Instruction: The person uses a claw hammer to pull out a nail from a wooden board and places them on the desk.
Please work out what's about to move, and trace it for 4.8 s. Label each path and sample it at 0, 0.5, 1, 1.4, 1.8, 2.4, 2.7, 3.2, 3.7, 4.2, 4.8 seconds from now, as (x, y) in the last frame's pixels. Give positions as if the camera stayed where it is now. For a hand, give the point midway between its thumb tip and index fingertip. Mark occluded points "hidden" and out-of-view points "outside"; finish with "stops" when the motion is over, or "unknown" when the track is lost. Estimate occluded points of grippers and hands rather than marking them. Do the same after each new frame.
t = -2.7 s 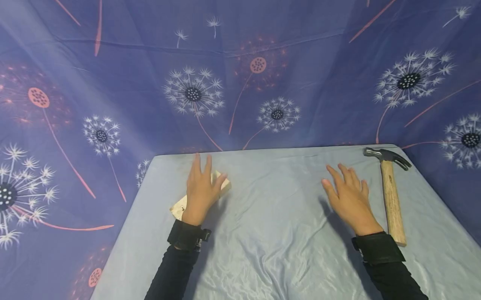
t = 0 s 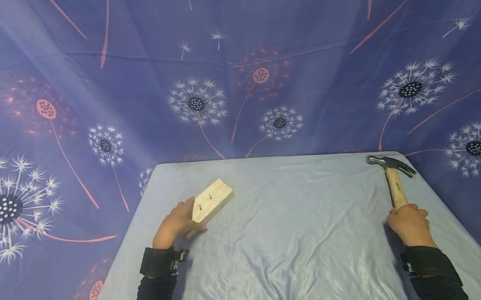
claw hammer with wooden handle: (398, 194) (398, 194) (398, 196) (395, 191) (386, 188) (375, 188) (371, 188) (357, 191) (352, 193) (342, 199) (324, 208)
small wooden board: (206, 204) (206, 204) (211, 201) (225, 199) (239, 198) (263, 198) (271, 195) (276, 193) (276, 194) (278, 196) (286, 196)
small metal nail: (201, 207) (200, 207) (206, 203) (218, 198) (231, 198) (253, 198) (259, 195) (265, 195) stops
small metal nail: (210, 197) (210, 196) (215, 193) (227, 188) (240, 188) (262, 188) (268, 187) (274, 186) (275, 186) (275, 187) hidden
left hand: (198, 214) (200, 214) (202, 209) (215, 205) (229, 204) (250, 203) (255, 201) (262, 201) (264, 202) (261, 202) (255, 175)
right hand: (410, 215) (409, 212) (406, 216) (400, 209) (392, 203) (383, 203) (381, 203) (370, 207) (363, 209) (355, 215) (341, 227)

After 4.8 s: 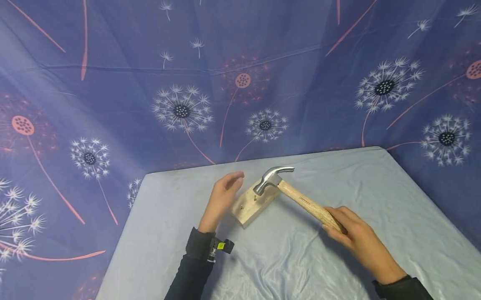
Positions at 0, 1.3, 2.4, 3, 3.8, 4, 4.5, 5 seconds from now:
claw hammer with wooden handle: (310, 205) (297, 225) (310, 220) (309, 207) (324, 207) (327, 208) (335, 205) (338, 204)
left hand: (243, 178) (257, 205) (262, 210) (257, 204) (265, 203) (268, 208) (276, 220) (279, 226)
right hand: (328, 223) (321, 240) (328, 226) (329, 220) (314, 217) (318, 214) (323, 207) (325, 206)

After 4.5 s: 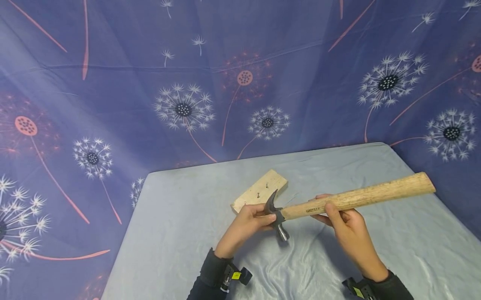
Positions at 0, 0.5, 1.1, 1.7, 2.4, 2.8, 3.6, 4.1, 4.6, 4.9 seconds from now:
claw hammer with wooden handle: (338, 202) (341, 201) (339, 201) (330, 197) (319, 200) (301, 190) (268, 162) (258, 157) (255, 155) (256, 152)
small wooden board: (260, 193) (260, 193) (260, 193) (260, 193) (257, 191) (255, 192) (249, 189) stops
left hand: (279, 217) (283, 223) (286, 226) (251, 203) (247, 210) stops
right hand: (327, 204) (328, 203) (327, 206) (319, 209) (314, 210) (297, 199) (268, 173) (258, 168) (254, 163) (255, 162)

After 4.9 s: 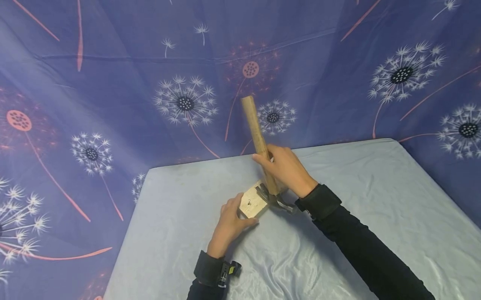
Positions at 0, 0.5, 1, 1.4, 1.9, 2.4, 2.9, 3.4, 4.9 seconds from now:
claw hammer with wooden handle: (262, 150) (265, 153) (276, 161) (262, 155) (266, 149) (278, 154) (282, 156) (286, 158) (327, 152)
right hand: (261, 160) (265, 165) (272, 169) (260, 162) (264, 159) (274, 164) (278, 166) (281, 164) (319, 154)

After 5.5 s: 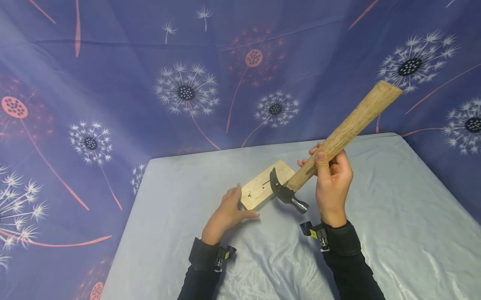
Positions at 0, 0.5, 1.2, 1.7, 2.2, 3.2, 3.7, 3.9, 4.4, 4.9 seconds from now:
claw hammer with wooden handle: (331, 148) (323, 148) (301, 151) (295, 154) (292, 154) (276, 138) (277, 136) (285, 137) (299, 138) (320, 134)
small wooden board: (264, 185) (262, 179) (262, 179) (262, 179) (262, 179) (253, 180) (254, 180) (255, 180) (258, 180) (262, 182)
small metal nail: (266, 182) (261, 187) hidden hidden (228, 203) hidden hidden hidden hidden hidden
left hand: (249, 199) (263, 189) (243, 184) (225, 189) (228, 204) (252, 200) stops
right hand: (322, 149) (314, 151) (294, 159) (290, 160) (287, 161) (272, 143) (274, 138) (281, 142) (293, 141) (312, 135)

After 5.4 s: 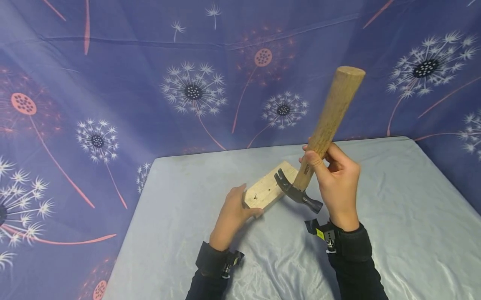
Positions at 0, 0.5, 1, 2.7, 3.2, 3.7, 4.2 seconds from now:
claw hammer with wooden handle: (321, 140) (306, 146) (308, 145) (308, 150) stops
small metal nail: hidden (263, 189) (261, 191) (224, 189) (226, 199) (229, 204) (233, 205)
left hand: (257, 198) (271, 195) (271, 196) (225, 195) (228, 204) (229, 210) (233, 212)
right hand: (312, 147) (298, 154) (299, 155) stops

